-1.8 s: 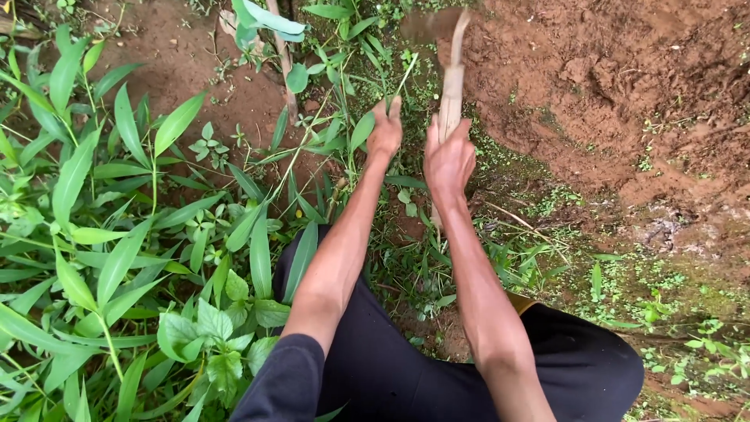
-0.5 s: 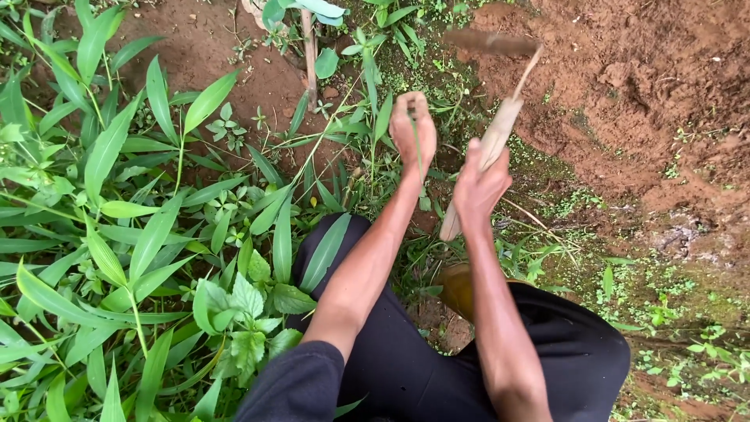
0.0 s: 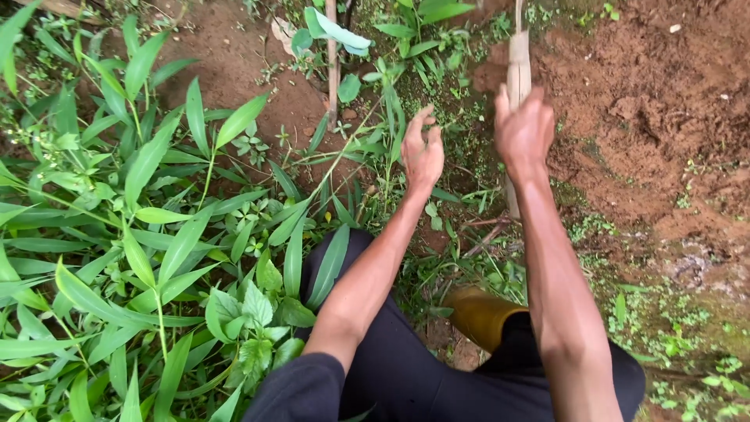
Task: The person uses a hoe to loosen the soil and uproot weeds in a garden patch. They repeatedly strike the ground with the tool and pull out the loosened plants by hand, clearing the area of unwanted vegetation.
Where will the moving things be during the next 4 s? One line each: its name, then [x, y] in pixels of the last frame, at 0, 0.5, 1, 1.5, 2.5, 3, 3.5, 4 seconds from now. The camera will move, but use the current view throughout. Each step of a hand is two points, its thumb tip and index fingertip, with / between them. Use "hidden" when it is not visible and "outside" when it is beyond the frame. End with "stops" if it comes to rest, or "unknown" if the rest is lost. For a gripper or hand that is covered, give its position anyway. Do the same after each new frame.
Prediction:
small hoe with wooden handle: [519, 61] [576, 90] [466, 30] [455, 57] [506, 24] [511, 56] [505, 70] [660, 58]
bunch of broad-bladed grass weeds: [420, 26] [429, 47] [404, 79] [396, 107] hidden hidden hidden hidden
left hand: [435, 131]/[430, 105] [425, 39]/[420, 4] [406, 76]/[411, 91] [403, 114]/[404, 116] [468, 33]/[452, 37] [435, 80]/[447, 84] [427, 94]/[436, 98] [497, 93]/[501, 86]
right hand: [505, 89]/[524, 91] [544, 117]/[547, 119] [453, 72]/[463, 70] [443, 100]/[453, 100] [485, 46]/[496, 52] [498, 91]/[511, 99] [490, 111]/[514, 121] [619, 103]/[614, 118]

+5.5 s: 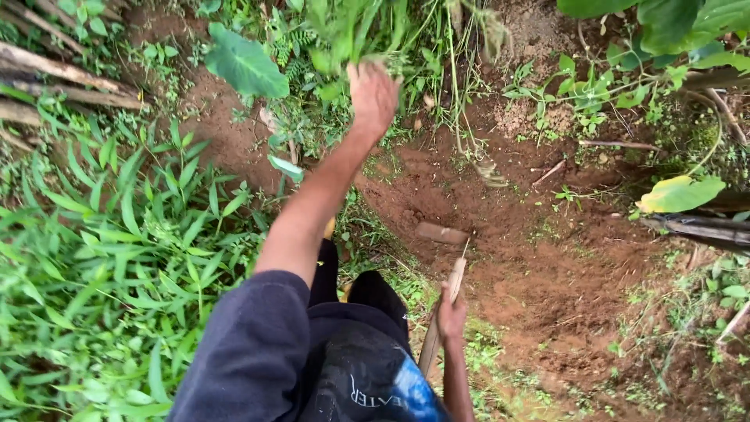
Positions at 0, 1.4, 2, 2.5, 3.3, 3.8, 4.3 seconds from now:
small hoe with wooden handle: [457, 274] [444, 102] [417, 100] [406, 95] [411, 83] [405, 85] [400, 123]
bunch of tall thin weeds: [381, 35] [390, 79] [393, 86] [386, 85] [362, 95] [361, 105] [360, 111]
left hand: [402, 77]/[372, 71] [406, 111]/[385, 114] [385, 109]/[384, 122] [376, 104]/[383, 111] [350, 113]/[355, 120] [349, 127]/[352, 131] [347, 138]/[347, 139]
right hand: [446, 282]/[439, 292] [429, 118]/[419, 130] [395, 107]/[390, 117] [388, 104]/[386, 112] [383, 92]/[384, 102] [382, 97]/[381, 108] [378, 126]/[374, 128]

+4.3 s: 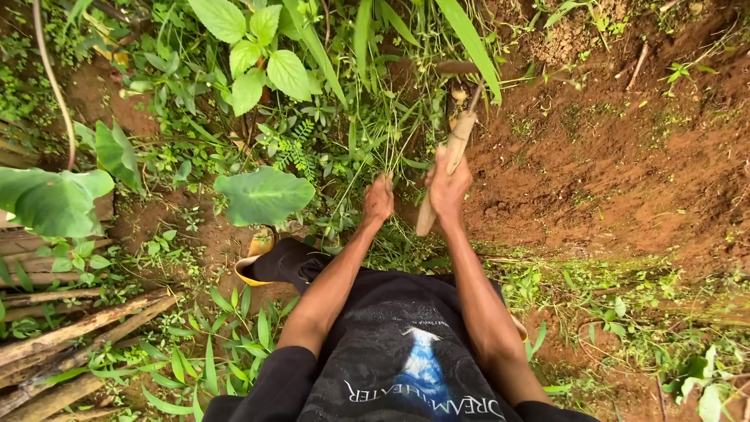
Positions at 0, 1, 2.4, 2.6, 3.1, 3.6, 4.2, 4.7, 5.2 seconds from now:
small hoe with wooden handle: [462, 131] [413, 185] [426, 111] [400, 152] [427, 150] [451, 150] [455, 167] [432, 191] [408, 216]
bunch of tall thin weeds: [389, 155] [377, 196] hidden hidden hidden hidden hidden hidden hidden
handful of grassy weeds: hidden hidden hidden hidden hidden [389, 185] [391, 170] [379, 167] [367, 191]
left hand: [395, 188]/[394, 189] [393, 215]/[394, 227] [374, 122]/[372, 120] [373, 145]/[378, 144] [383, 176]/[360, 164] [402, 192]/[390, 199] [396, 171]/[387, 180] [382, 168]/[387, 172] [371, 192]/[374, 203]
right hand: [441, 151]/[436, 157] [401, 200]/[406, 213] [406, 127]/[406, 134] [389, 162]/[395, 176] [412, 161]/[414, 176] [432, 163]/[428, 178] [441, 180]/[435, 191] [425, 202]/[419, 212] [402, 222]/[403, 233]

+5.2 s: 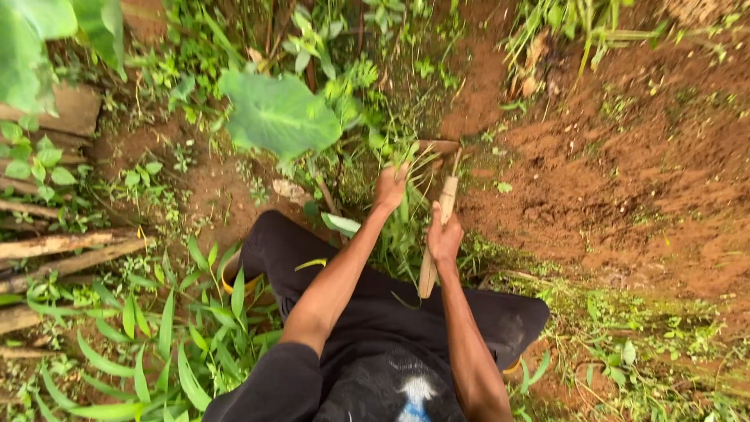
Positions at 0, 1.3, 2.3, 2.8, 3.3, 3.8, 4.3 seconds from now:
small hoe with wooden handle: [448, 195] [507, 51] [427, 142] [423, 224] [525, 178] [535, 208] [501, 173]
clump of small-leaved weeds: hidden [372, 122] [365, 165] [363, 221] hidden hidden hidden
left hand: [406, 160]/[405, 175] [390, 159]/[371, 139] [379, 167]/[373, 170] [364, 235]/[355, 232] [437, 218]/[430, 205] [487, 260]/[485, 240] [465, 220]/[469, 203]
right hand: [439, 199]/[436, 214] [478, 70]/[464, 80] [409, 157]/[409, 165] [414, 231]/[417, 246] [511, 188]/[513, 200] [530, 222]/[529, 233] [492, 195]/[496, 200]

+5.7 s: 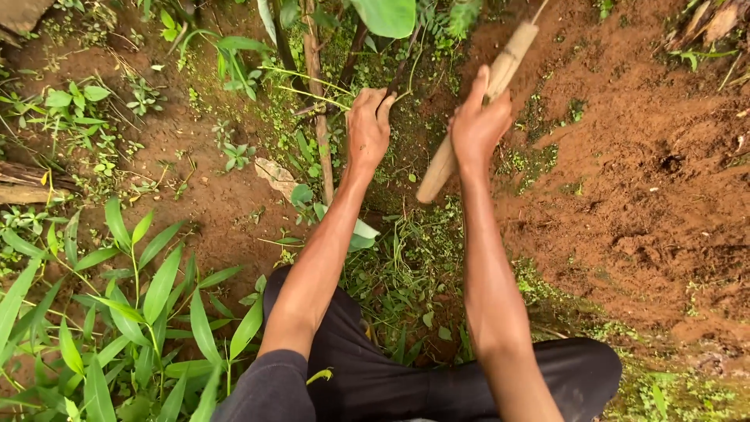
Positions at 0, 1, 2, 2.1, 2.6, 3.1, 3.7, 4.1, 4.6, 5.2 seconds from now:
small hoe with wooden handle: [511, 56] [462, 164] [423, 173] [417, 185] [482, 92] [423, 39] [406, 93] [432, 70] [424, 105] [402, 126]
large taro leaf on a stalk: [384, 14] [384, 14] [384, 14] [384, 14] [384, 14] [384, 14] [271, 134] [161, 182] stops
thin dark stick: [285, 53] [285, 53] [285, 53] [285, 53] hidden hidden hidden hidden [241, 90] [227, 116]
leafy weed sprigs: hidden hidden hidden hidden hidden hidden hidden hidden [280, 117] [313, 159]
left hand: [388, 103]/[391, 96] [377, 104]/[383, 104] [335, 135]/[344, 112] [335, 118]/[348, 93] [319, 92]/[317, 57] [343, 80]/[319, 46] [354, 179]/[350, 167] [366, 121]/[334, 95] [297, 119]/[291, 128] [283, 135]/[238, 122]
right hand: [485, 72]/[476, 83] [440, 176]/[432, 181] [407, 186]/[414, 189] [403, 203]/[407, 207] [456, 114]/[443, 124] outside [394, 117]/[396, 136] [414, 100]/[407, 111] [404, 121]/[410, 127] [383, 152]/[388, 153]

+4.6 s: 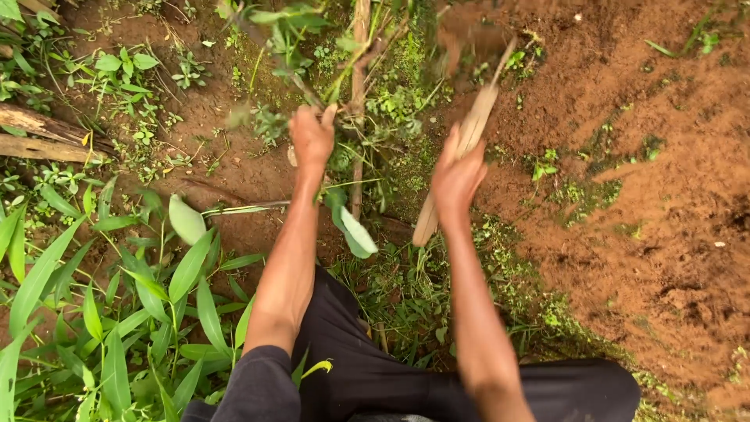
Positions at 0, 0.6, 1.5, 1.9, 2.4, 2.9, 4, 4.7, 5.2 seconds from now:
small hoe with wooden handle: [479, 113] [452, 132] [462, 185] [428, 244] [553, 199] [495, 240] [472, 188] [444, 48] [423, 157]
thin dark stick: [287, 73] [268, 97] [246, 121] hidden hidden hidden hidden hidden hidden
leafy weed sprigs: [322, 105] [350, 152] [342, 134] hidden hidden hidden hidden hidden hidden
left hand: [340, 109]/[333, 118] [321, 123]/[280, 105] [353, 147]/[345, 135] [283, 168]/[254, 155] [425, 168]/[429, 149] [441, 166]/[444, 153] [416, 48]/[367, 4] [371, 68]/[374, 79] [334, 70]/[337, 69]
right hand: [456, 128]/[460, 134] [427, 157]/[432, 158] [438, 205]/[440, 211] [415, 252]/[417, 263] [515, 210]/[511, 211] [471, 241]/[465, 243] [449, 195]/[448, 192] [424, 77]/[438, 81] [410, 180]/[418, 183]

